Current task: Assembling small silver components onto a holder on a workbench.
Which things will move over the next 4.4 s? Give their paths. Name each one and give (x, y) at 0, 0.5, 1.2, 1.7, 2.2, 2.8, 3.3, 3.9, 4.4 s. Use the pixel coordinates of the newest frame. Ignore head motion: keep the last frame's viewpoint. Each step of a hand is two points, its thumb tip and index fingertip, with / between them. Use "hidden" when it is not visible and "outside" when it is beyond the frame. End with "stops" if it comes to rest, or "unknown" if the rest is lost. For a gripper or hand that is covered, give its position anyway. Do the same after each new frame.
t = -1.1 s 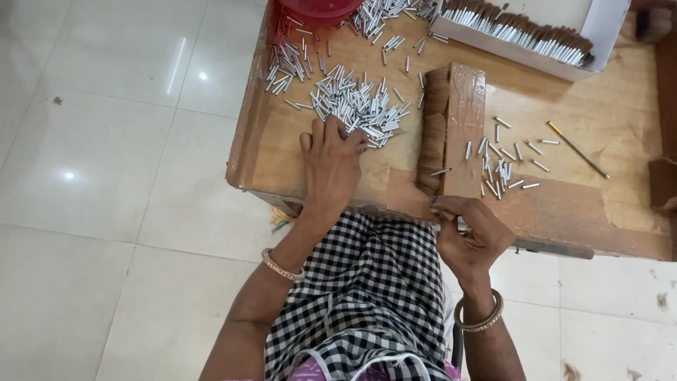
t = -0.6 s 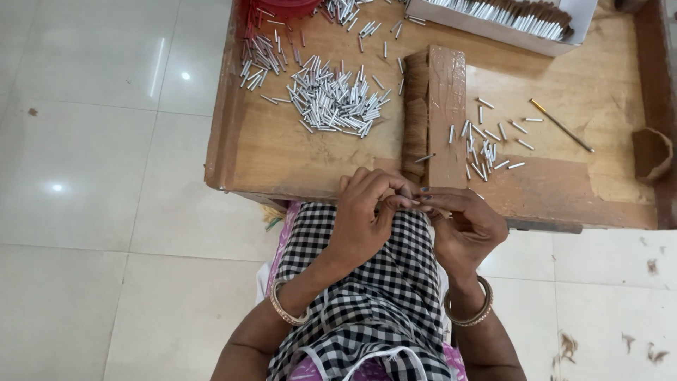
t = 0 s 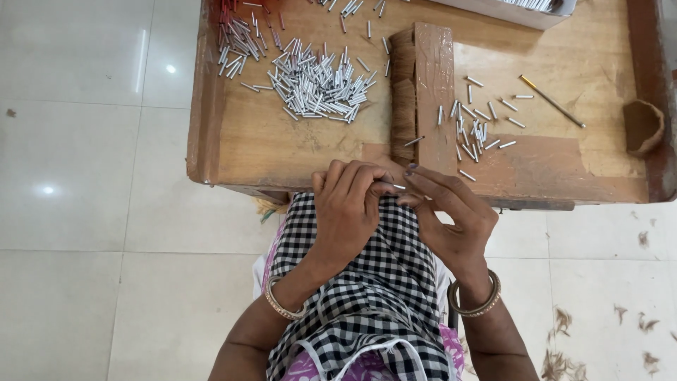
small silver metal tube: (414, 141) (414, 141) (414, 141) (457, 139) hidden hidden hidden hidden hidden
left hand: (384, 181)/(383, 177) (379, 182)/(379, 179) (395, 179)/(385, 138) (398, 180)/(381, 133) (386, 123)/(383, 91) (380, 126)/(386, 95) (380, 142)/(390, 111) (396, 175)/(402, 153) (402, 171)/(404, 157)
right hand: (420, 190)/(413, 176) (413, 194)/(405, 171) (455, 155)/(446, 138) (483, 138)/(473, 140) (457, 116)/(454, 104) (418, 131)/(416, 118) (414, 187)/(419, 160) (413, 170)/(416, 161) (423, 182)/(428, 178)

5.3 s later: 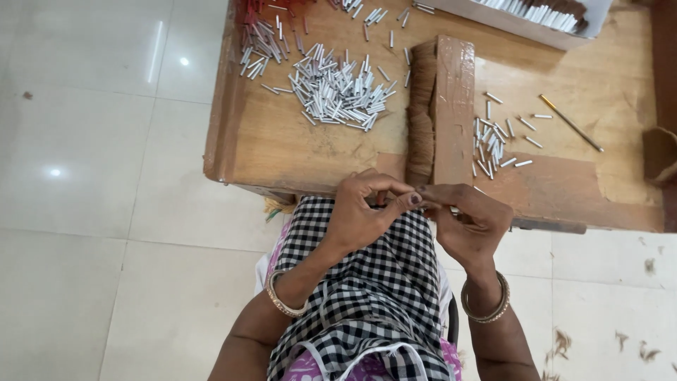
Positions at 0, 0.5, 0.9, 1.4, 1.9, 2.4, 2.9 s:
small silver metal tube: hidden (386, 157) (418, 198) (412, 191) (405, 190) (399, 186) (416, 200)
tuft of brown bristles: (422, 200) (416, 189) (425, 199) (422, 195) (417, 192) (413, 189) hidden
left hand: (417, 197)/(413, 192) (378, 159)/(374, 153) (404, 193)/(405, 192) (393, 184)/(397, 182) (385, 184)/(388, 181) (387, 187)/(391, 183) (403, 195)/(407, 196)
right hand: (435, 197)/(428, 189) (433, 193)/(428, 186) (435, 197)/(436, 195) (435, 197)/(429, 179) (422, 196)/(419, 172) (417, 201)/(421, 189) (431, 203)/(429, 199)

